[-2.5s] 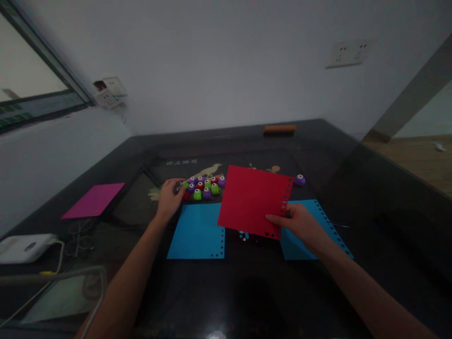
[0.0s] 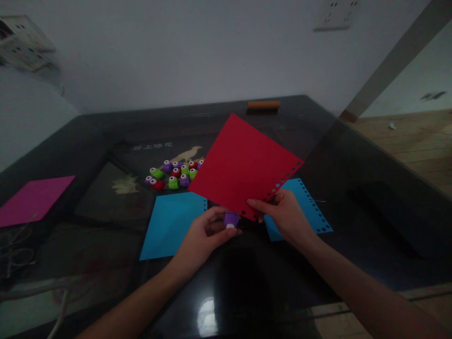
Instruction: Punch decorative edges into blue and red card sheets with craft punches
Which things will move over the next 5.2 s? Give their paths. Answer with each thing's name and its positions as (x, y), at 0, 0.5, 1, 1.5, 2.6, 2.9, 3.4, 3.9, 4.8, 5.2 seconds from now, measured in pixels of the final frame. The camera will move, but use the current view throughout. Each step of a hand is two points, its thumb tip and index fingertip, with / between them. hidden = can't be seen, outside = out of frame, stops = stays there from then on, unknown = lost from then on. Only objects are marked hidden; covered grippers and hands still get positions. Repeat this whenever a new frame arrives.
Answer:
red card sheet: (244, 168) (241, 168) (239, 172) (236, 176) (237, 178) (239, 180) (241, 188) (239, 190) stops
left hand: (238, 228)/(234, 215) (239, 230)/(234, 216) (237, 228)/(233, 216) (235, 223)/(232, 219) (237, 221)/(235, 214) (236, 221)/(234, 213) (236, 220)/(234, 214) (236, 221)/(234, 213) (235, 220)/(234, 209) (234, 220)/(234, 204)
right hand: (245, 201)/(249, 201) (244, 203)/(246, 202) (242, 207)/(240, 201) (238, 208)/(236, 204) (237, 208)/(234, 204) (236, 207)/(235, 205) (237, 207)/(236, 208) stops

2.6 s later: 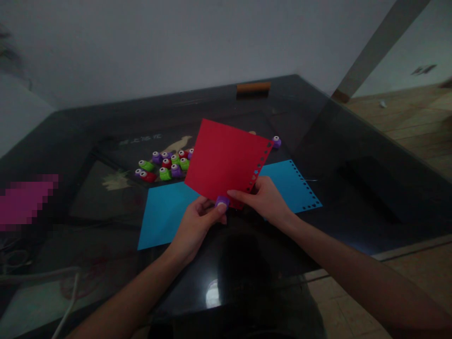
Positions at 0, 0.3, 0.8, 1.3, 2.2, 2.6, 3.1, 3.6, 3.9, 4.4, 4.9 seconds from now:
red card sheet: (227, 162) (228, 163) (232, 171) (229, 173) (230, 172) (230, 175) (232, 176) (231, 173) (234, 171) (233, 163) (245, 159)
purple craft punch: (222, 203) (222, 203) (222, 202) (222, 202) (222, 202) (221, 202) (221, 202) (221, 201) (222, 200) (222, 200) (215, 199)
left hand: (228, 203)/(227, 197) (228, 203)/(226, 197) (228, 203)/(226, 197) (227, 203)/(226, 197) (226, 202)/(225, 193) (225, 202)/(225, 188) (225, 203)/(225, 191) (225, 202)/(225, 189) (226, 201)/(224, 191) (227, 205)/(221, 191) (216, 208)/(219, 185)
right hand: (227, 191)/(225, 187) (227, 190)/(227, 189) (228, 190)/(228, 192) (228, 190)/(227, 192) (227, 191)/(227, 194) (227, 191)/(226, 192) (227, 191)/(226, 191) (226, 190)/(227, 194) (228, 187)/(228, 188) (230, 184)/(228, 182) (236, 178)/(234, 174)

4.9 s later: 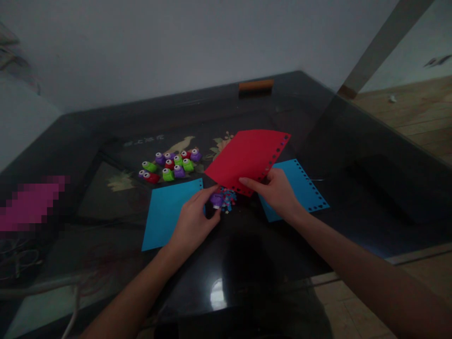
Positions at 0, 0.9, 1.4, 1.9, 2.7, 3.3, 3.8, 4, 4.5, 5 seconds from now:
red card sheet: (248, 159) (255, 155) (273, 122) (341, 130) (350, 127) (292, 163) (289, 171) (296, 168) (290, 183) (289, 186)
purple craft punch: (218, 200) (214, 192) (210, 188) (242, 150) (264, 132) stops
left hand: (219, 209)/(222, 186) (214, 191)/(218, 179) (219, 191)/(220, 179) (249, 153)/(250, 148) (274, 130)/(269, 124) (273, 171)/(271, 171) (267, 182)/(265, 183) (255, 182)/(254, 188) (258, 210)/(274, 199) (259, 212)/(271, 198)
right hand: (239, 179)/(237, 175) (243, 176)/(242, 170) (273, 155)/(266, 147) (343, 150)/(335, 146) (349, 148)/(340, 144) (307, 173)/(296, 169) (311, 168)/(306, 166) (317, 167)/(314, 162) (307, 178)/(308, 169) (304, 180)/(304, 170)

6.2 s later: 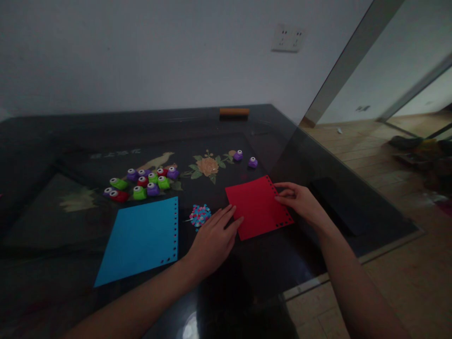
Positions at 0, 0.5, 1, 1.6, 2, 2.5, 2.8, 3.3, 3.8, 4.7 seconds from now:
right hand: (275, 199)/(272, 187) (275, 199)/(272, 187) (276, 195)/(276, 184) (274, 199)/(270, 192) (274, 197)/(272, 192) (277, 189)/(275, 186) (266, 184)/(263, 181) (180, 206)/(176, 198) (173, 217)/(172, 197) (174, 211)/(177, 212)

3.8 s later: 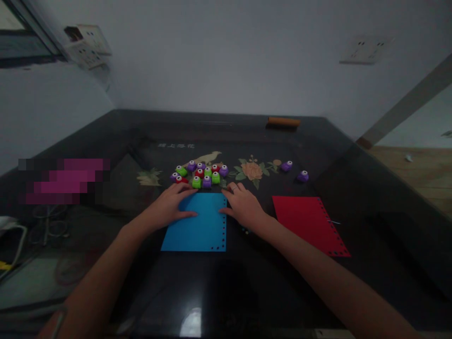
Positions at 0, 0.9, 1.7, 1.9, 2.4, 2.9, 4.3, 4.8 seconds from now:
blue card sheet: (197, 221) (198, 220) (211, 194) (217, 190) (217, 191) (215, 190) (166, 155) (176, 161)
left hand: (197, 214)/(198, 191) (197, 213)/(197, 189) (192, 188)/(195, 181) (203, 202)/(204, 199) (211, 214)/(206, 228) (208, 213)/(206, 221) (186, 181)/(187, 184) (195, 186)/(194, 192)
right hand: (221, 210)/(222, 192) (223, 205)/(226, 207) (237, 179)/(241, 182) (243, 175)/(247, 177) (243, 174)/(248, 175) (244, 172)/(246, 174) (212, 184)/(214, 170) (217, 184)/(218, 174)

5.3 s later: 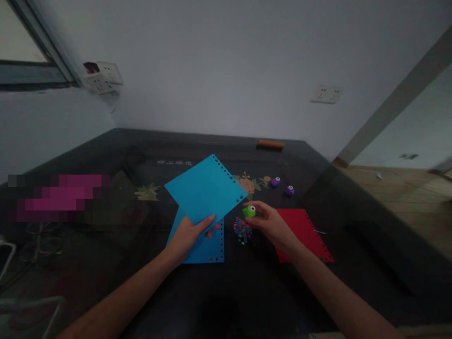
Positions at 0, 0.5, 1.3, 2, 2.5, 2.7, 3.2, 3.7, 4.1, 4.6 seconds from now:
blue card sheet: (206, 191) (207, 195) (210, 197) (211, 199) stops
green craft punch: (249, 211) (248, 219) stops
left hand: (216, 214)/(214, 222) (220, 220)/(218, 233) (222, 223)/(217, 242) (222, 226)/(216, 244) (222, 229)/(216, 249) stops
right hand: (244, 219)/(244, 205) (249, 218)/(243, 211) (247, 222)/(245, 215) stops

